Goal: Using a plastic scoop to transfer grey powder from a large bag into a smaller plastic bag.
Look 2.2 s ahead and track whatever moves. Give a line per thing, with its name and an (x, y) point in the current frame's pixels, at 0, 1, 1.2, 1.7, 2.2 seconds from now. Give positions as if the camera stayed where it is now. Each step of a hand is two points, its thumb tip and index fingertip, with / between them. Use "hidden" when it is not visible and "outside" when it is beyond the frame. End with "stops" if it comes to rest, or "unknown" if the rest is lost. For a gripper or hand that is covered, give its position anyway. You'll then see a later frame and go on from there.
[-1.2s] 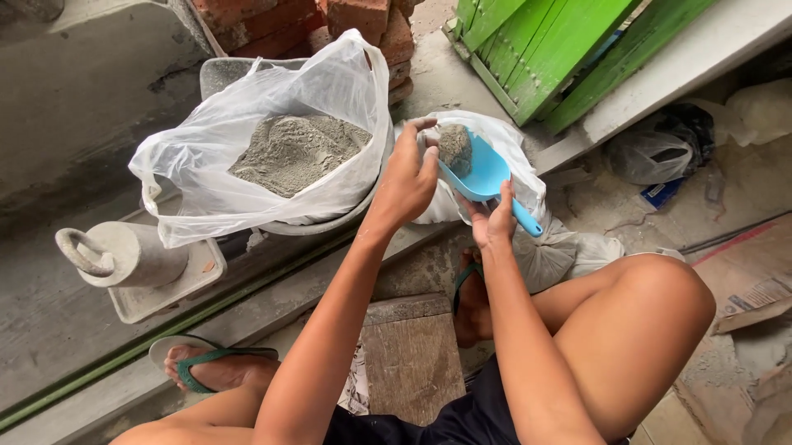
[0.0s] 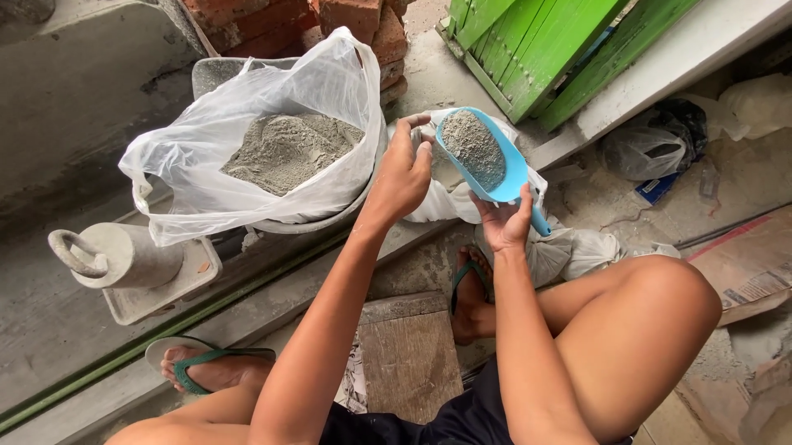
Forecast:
blue plastic scoop: (485, 161) (361, 95) (336, 112) (310, 117) (278, 140)
translucent plastic bag of grey powder: (272, 146) (272, 146) (252, 179) (235, 173) (276, 155)
left hand: (424, 146)/(429, 118) (207, 146)/(140, 113) (174, 165)/(168, 182) (167, 108)/(145, 90) (213, 102)/(229, 104)
right hand: (530, 181)/(509, 179) (434, 49)/(375, 58) (396, 65)/(353, 75) (341, 83)/(328, 74) (302, 108)/(296, 93)

